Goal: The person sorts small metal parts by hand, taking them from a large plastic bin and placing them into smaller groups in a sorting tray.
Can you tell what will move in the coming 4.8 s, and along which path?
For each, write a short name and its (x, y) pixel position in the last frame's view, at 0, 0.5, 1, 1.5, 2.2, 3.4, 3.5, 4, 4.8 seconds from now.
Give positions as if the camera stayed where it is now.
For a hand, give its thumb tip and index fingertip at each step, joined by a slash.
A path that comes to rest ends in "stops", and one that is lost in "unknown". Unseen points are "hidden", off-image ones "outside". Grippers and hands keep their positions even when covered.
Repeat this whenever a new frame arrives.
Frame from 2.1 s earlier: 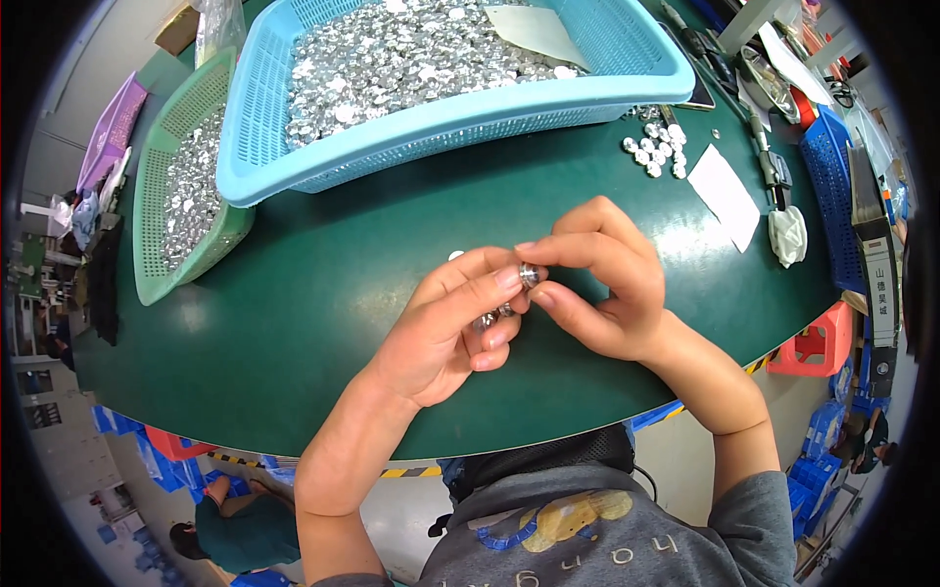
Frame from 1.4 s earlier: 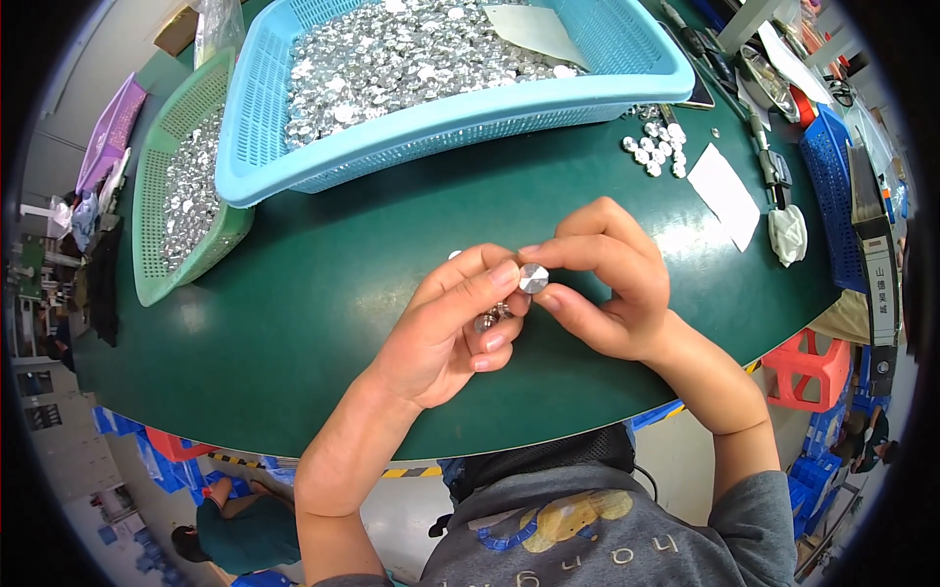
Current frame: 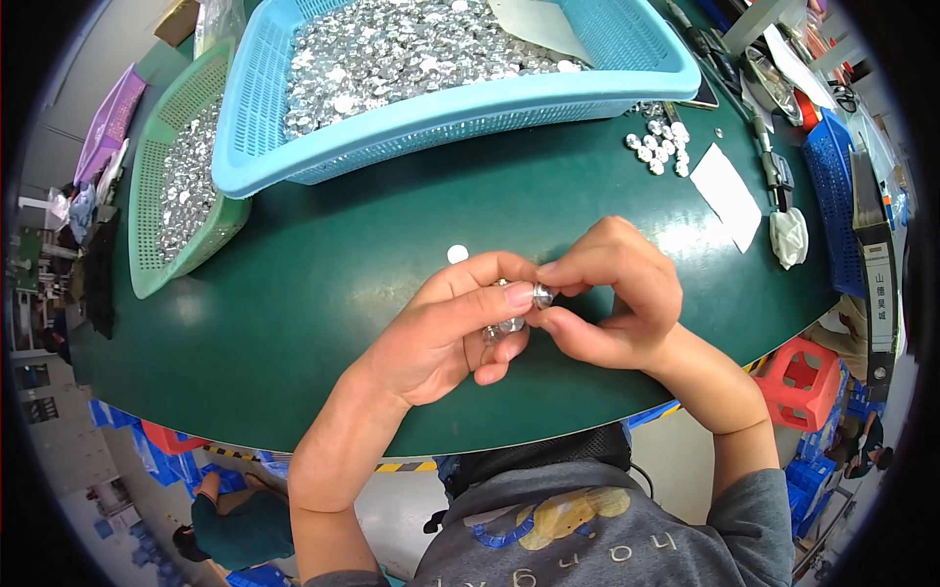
handful of silver metal discs: (504, 324) (502, 324) (503, 323) (437, 260) (481, 316) (487, 323) (489, 322) (423, 255) (448, 293)
silver metal disc: hidden hidden hidden (481, 303) (532, 279) (537, 292) (536, 287) hidden hidden
silver metal disc: hidden hidden hidden (484, 284) (484, 284) (484, 284) (484, 284) (484, 284) (517, 286)
left hand: (522, 284)/(541, 288) (522, 282)/(530, 294) (516, 274)/(523, 296) (431, 210)/(443, 211) (504, 262)/(530, 274) (511, 269)/(529, 294) (511, 267)/(528, 292) (403, 220)/(427, 209) (468, 244)/(488, 243)
right hand: (539, 305)/(549, 279) (536, 310)/(548, 282) (537, 311)/(550, 285) (506, 308)/(503, 286) (537, 291)/(542, 261) (544, 301)/(545, 273) (543, 298)/(544, 267) (501, 316)/(491, 296) (521, 305)/(524, 278)

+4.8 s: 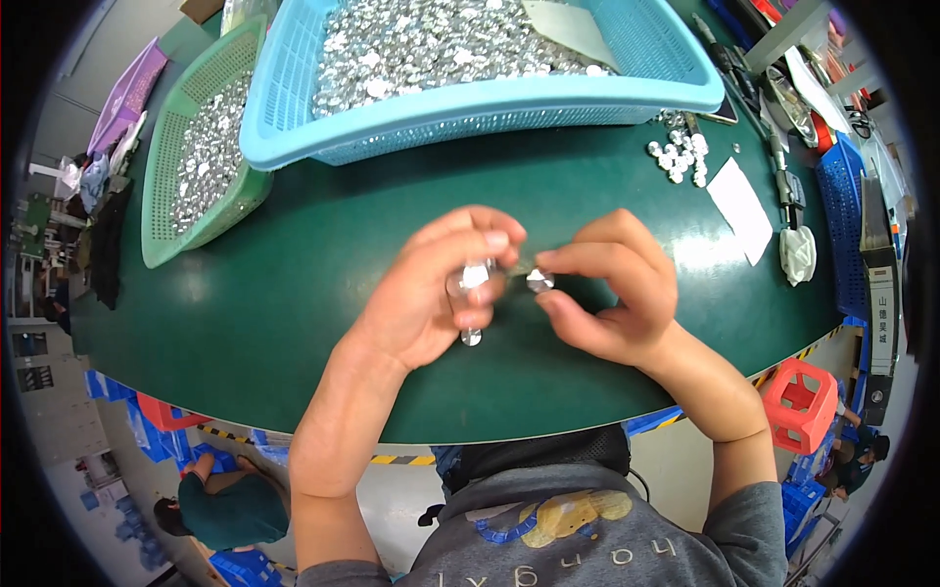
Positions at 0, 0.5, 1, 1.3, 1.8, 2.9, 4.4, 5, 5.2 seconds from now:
handful of silver metal discs: (470, 280) (500, 312) (503, 310) (505, 311) (431, 232) (506, 312) (437, 232) (504, 304) (504, 309)
silver metal disc: (539, 279) (556, 276) (557, 283) (559, 283) hidden hidden hidden hidden hidden
silver metal disc: hidden hidden hidden hidden (471, 265) (556, 279) hidden hidden hidden
silver metal disc: (481, 241) (481, 241) (481, 241) (481, 241) (481, 241) (481, 241) (484, 249) (557, 273) (559, 274)
left hand: (494, 232)/(513, 234) (535, 265)/(558, 276) (533, 259)/(541, 281) (533, 258)/(540, 283) (432, 186)/(433, 196) (539, 262)/(556, 278) (437, 186)/(449, 179) (533, 257)/(553, 262) (534, 264)/(553, 269)
right hand: (541, 298)/(548, 270) (558, 287)/(570, 255) (557, 295)/(572, 263) (560, 296)/(571, 266) (531, 282)/(495, 261) (555, 292)/(570, 264) (529, 267)/(498, 250) (555, 288)/(569, 259) (556, 292)/(571, 263)

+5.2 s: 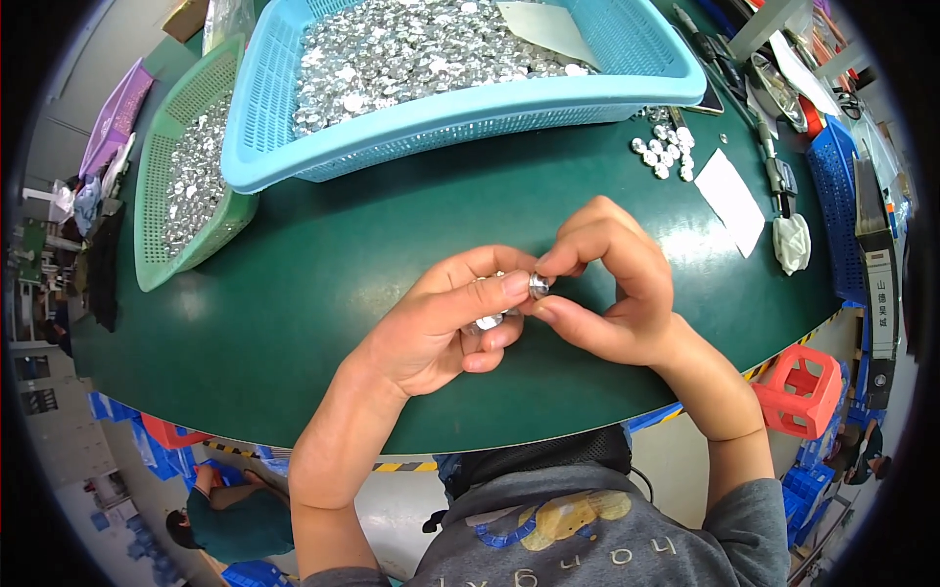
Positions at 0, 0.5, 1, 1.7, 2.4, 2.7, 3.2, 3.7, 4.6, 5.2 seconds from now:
handful of silver metal discs: (489, 318) (487, 315) (483, 312) (420, 245) (486, 316) (489, 318) (487, 317) (402, 241) (475, 304) (405, 242)
silver metal disc: hidden hidden hidden (487, 268) (530, 281) (532, 287) (534, 284) hidden hidden hidden
silver metal disc: (463, 293) (463, 293) (463, 293) (463, 293) hidden hidden hidden (465, 298) (527, 272) hidden
left hand: (516, 273)/(537, 276) (521, 279)/(529, 288) (514, 273)/(512, 280) (413, 204)/(439, 188) (511, 262)/(534, 271) (510, 268)/(527, 283) (505, 262)/(518, 285) (402, 188)/(414, 185) (507, 259)/(522, 275) (403, 196)/(420, 196)
right hand: (539, 299)/(552, 270) (536, 306)/(552, 272) (532, 303)/(542, 267) (509, 278)/(493, 264) (532, 296)/(534, 263) (532, 303)/(539, 264) (535, 301)/(541, 266) (493, 309)/(468, 282) (532, 286)/(534, 252) (505, 298)/(462, 273)

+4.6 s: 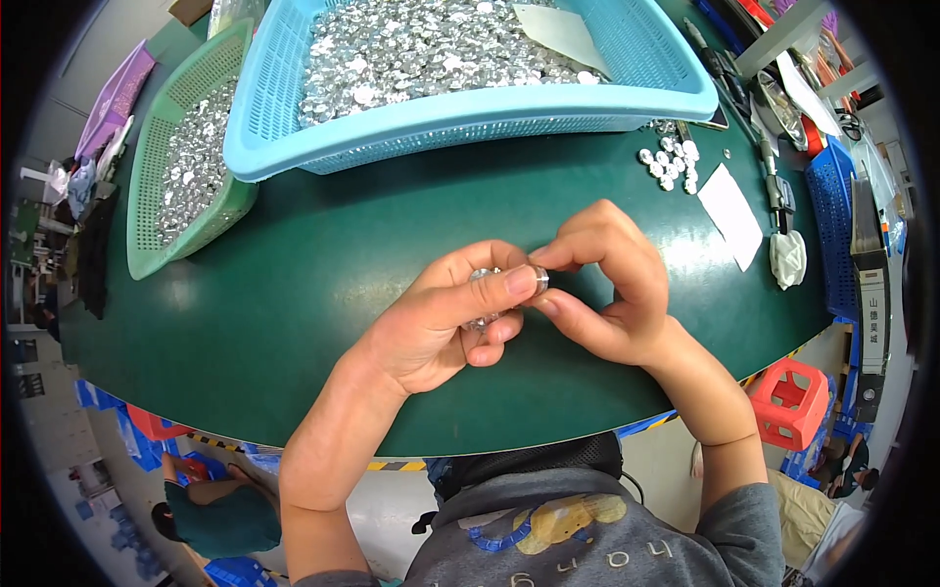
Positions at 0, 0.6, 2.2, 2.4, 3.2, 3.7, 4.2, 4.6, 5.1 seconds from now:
handful of silver metal discs: (483, 308) (413, 242) (482, 304) (486, 311) (430, 243) (492, 311) (490, 307) (495, 313) (411, 240)
silver metal disc: (446, 301) (446, 301) (538, 285) (539, 280) hidden hidden hidden hidden hidden
silver metal disc: (465, 346) (465, 346) hidden hidden (464, 347) (544, 287) (540, 292) (546, 294) hidden
left hand: (519, 264)/(530, 281) (415, 195)/(431, 195) (521, 276)/(525, 284) (511, 266)/(520, 283) (439, 192)/(448, 186) (524, 265)/(541, 272) (521, 273)/(527, 286) (522, 270)/(525, 289) (423, 192)/(428, 196)
right hand: (540, 293)/(545, 259) (509, 303)/(469, 276) (542, 296)/(545, 263) (544, 296)/(545, 262) (483, 356)/(489, 335) (538, 299)/(558, 267) (534, 309)/(555, 276) (539, 311)/(560, 277) (489, 336)/(451, 312)

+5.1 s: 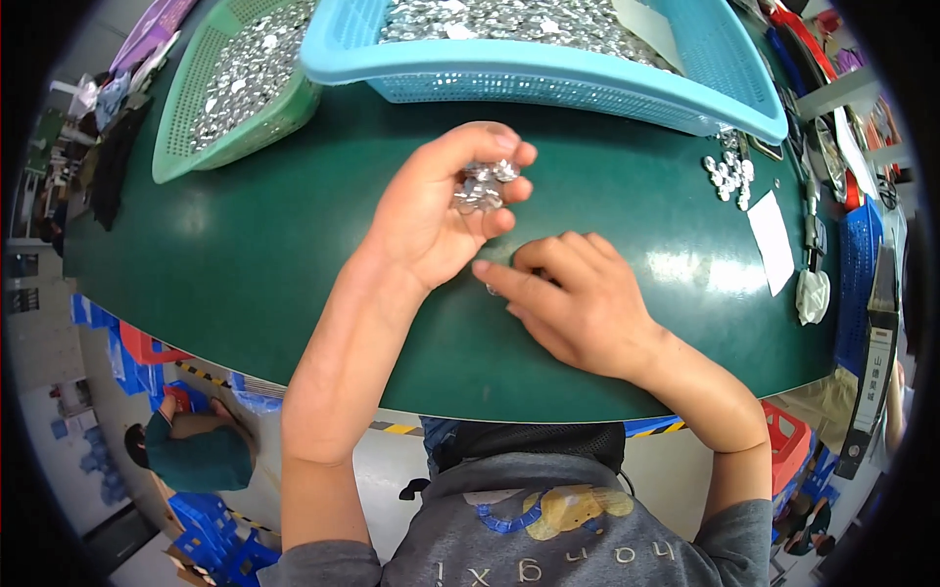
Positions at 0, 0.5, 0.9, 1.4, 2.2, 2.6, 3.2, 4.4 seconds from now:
handful of silver metal discs: (483, 185) (551, 267) (562, 281) (563, 282) (560, 287) (557, 286) (555, 290) (574, 267)
silver metal disc: (492, 288) (625, 259) (618, 264) (617, 266) (617, 266) (614, 263) (610, 267) hidden
left hand: (508, 139)/(510, 145) (589, 221)/(591, 235) (597, 248)/(605, 261) (599, 254)/(605, 265) (596, 250)/(604, 265) (597, 248)/(610, 265) (592, 249)/(618, 268) (601, 217)/(607, 243)
right hand: (533, 302)/(505, 268) (603, 279)/(626, 243) (600, 280)/(626, 242) (600, 284)/(628, 246) (600, 287)/(627, 246) (605, 277)/(637, 247) unknown

